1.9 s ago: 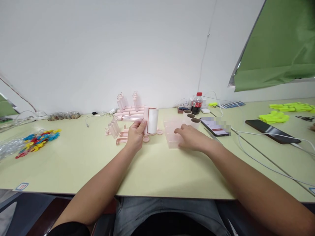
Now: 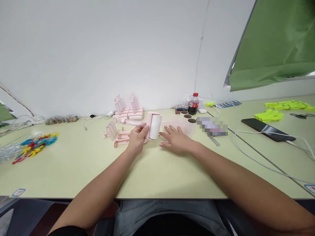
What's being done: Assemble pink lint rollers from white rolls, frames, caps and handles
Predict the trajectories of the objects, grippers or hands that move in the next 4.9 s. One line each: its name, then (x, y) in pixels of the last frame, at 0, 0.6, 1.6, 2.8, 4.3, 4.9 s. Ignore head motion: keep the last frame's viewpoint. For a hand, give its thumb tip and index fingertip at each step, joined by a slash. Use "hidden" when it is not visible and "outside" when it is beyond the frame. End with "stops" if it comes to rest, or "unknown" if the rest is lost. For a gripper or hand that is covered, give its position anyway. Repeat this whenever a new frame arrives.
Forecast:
white lint roll: (155, 127) (167, 130) (163, 142) (160, 139) (166, 129) (163, 134)
pink roller frame: (149, 125) (160, 127) (159, 152) (160, 148) (156, 151) (156, 152)
clear handle tube: (136, 123) (143, 130) (150, 165) (159, 168) (146, 151) (146, 152)
pink heart-shaped handle end: (123, 121) (128, 131) (141, 180) (158, 193) hidden hidden
left hand: (149, 125)/(149, 126) (160, 132)/(162, 134) (157, 139)/(153, 135) (156, 138)/(147, 138) (157, 137)/(156, 134) (150, 129)/(150, 122)
right hand: (159, 144)/(159, 133) (160, 136)/(161, 130) (163, 151)/(160, 147) (160, 143)/(156, 141) (166, 128)/(164, 129) (161, 135)/(160, 134)

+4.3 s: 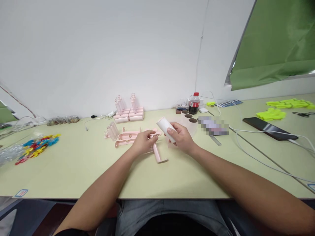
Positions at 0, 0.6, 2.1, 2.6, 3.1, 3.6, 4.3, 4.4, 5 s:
white lint roll: (167, 129) (163, 134) (164, 135) (163, 137) (155, 127) (156, 123) (150, 121) (154, 123) (202, 111)
left hand: (158, 137)/(157, 134) (151, 129)/(151, 122) (155, 132)/(155, 129) (159, 134)/(156, 140) (149, 125)/(149, 130) (155, 127)/(152, 129) (145, 122)/(147, 124) (149, 124)/(151, 127) (160, 136)/(161, 138)
right hand: (166, 128)/(165, 129) (162, 135)/(161, 133) (165, 131)/(163, 133) (165, 128)/(163, 139) (168, 123)/(167, 129) (160, 142)/(157, 133) (164, 131)/(166, 118) (164, 131)/(167, 118) (199, 106)/(210, 95)

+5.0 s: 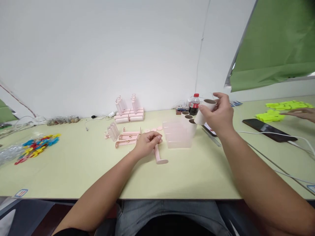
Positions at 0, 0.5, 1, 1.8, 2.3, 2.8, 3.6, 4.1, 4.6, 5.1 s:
white lint roll: (205, 112) (205, 114) (200, 119) (199, 120) (194, 115) stops
pink roller frame: (158, 153) (158, 153) (158, 153) (158, 153) (158, 151) (164, 145) (170, 144) (167, 148) stops
clear handle tube: (148, 152) (148, 152) (148, 152) (148, 152) (150, 151) (156, 146) hidden hidden hidden hidden
left hand: (161, 136)/(161, 139) (160, 136)/(160, 139) (155, 133)/(155, 135) (151, 132)/(152, 134) (153, 154)/(152, 153) (158, 151)/(157, 149) (163, 142)/(161, 136) (168, 151)/(166, 154) (170, 151)/(164, 152) (169, 151)/(165, 151)
right hand: (200, 107)/(210, 96) (200, 112)/(206, 101) (193, 121)/(196, 114) (193, 125)/(193, 115) (201, 121)/(202, 111) (200, 110)/(199, 107) (165, 139)/(161, 142) (163, 148)/(163, 153) (164, 149)/(164, 154) (165, 149)/(161, 152)

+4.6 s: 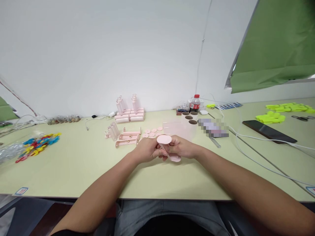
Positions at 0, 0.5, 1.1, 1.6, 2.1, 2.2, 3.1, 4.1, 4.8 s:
pink roller frame: (167, 148) (167, 148) (167, 147) (170, 151) (164, 138) (162, 136) (127, 136) (133, 133) (129, 119)
clear handle tube: hidden hidden hidden (153, 137) (126, 136) (116, 141) hidden (118, 135) (115, 136)
left hand: (169, 151)/(164, 152) (169, 151)/(165, 151) (167, 149)/(161, 150) (157, 140)/(157, 139) (133, 138)/(130, 137) (122, 143)/(119, 140) (118, 136)/(119, 135) (120, 138)/(120, 137) (121, 137)/(120, 136)
right hand: (164, 149)/(164, 154) (164, 150)/(160, 153) (164, 147)/(158, 149) (160, 147)/(161, 150) (160, 131)/(156, 126) (156, 127)/(155, 124) (126, 135)/(128, 136) (130, 128)/(131, 127) (132, 118)/(127, 115)

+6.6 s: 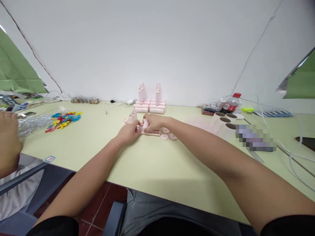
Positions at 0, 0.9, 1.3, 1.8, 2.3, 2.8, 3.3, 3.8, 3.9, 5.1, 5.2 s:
clear handle tube: (138, 128) (137, 125) (136, 124) (154, 120) (172, 126) (161, 120) (138, 114) (125, 121) (125, 121) (130, 120) (131, 121)
pink heart-shaped handle end: hidden hidden hidden (164, 136) (186, 138) (187, 141) (178, 150) (176, 151) (176, 151) (174, 151) (171, 153)
left hand: (140, 133)/(140, 126) (136, 130)/(139, 123) (137, 128)/(138, 121) (156, 106)/(156, 114) (182, 124)/(179, 127) (163, 109)/(167, 123) (148, 116)/(145, 118) (128, 127)/(125, 126) (128, 126)/(125, 125) (131, 120)/(131, 121) (150, 138)/(150, 136)
right hand: (146, 132)/(144, 119) (142, 135)/(142, 122) (143, 134)/(141, 118) (161, 140)/(160, 133) (183, 138)/(185, 148) (187, 143)/(188, 154) (176, 152)/(187, 158) (175, 153)/(181, 158) (174, 153)/(180, 158) (173, 153)/(178, 157) (171, 156)/(175, 159)

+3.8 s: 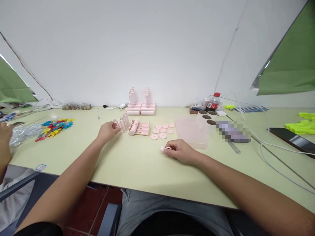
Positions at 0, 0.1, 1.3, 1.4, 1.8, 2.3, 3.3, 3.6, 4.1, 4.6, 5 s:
pink heart-shaped handle end: (164, 149) (165, 149) (163, 149) (160, 151) (140, 151) (117, 130) (117, 125) (117, 123) (117, 124) hidden hidden
left hand: (120, 130)/(117, 129) (120, 130)/(118, 128) (122, 123)/(122, 124) (140, 138)/(141, 137) (138, 152)/(139, 149) (116, 134)/(117, 133) (120, 128)/(117, 128) (119, 126)/(117, 122) (115, 114)/(114, 113) (145, 97)/(147, 91) (146, 94)/(147, 97)
right hand: (164, 151)/(170, 155) (163, 151)/(169, 155) (163, 151)/(167, 154) (161, 154)/(165, 156) (158, 161)/(155, 159) (159, 158)/(157, 157) (159, 158)/(158, 157) (159, 158)/(158, 157) (159, 160)/(157, 158) (160, 160)/(156, 159) (160, 162)/(156, 159)

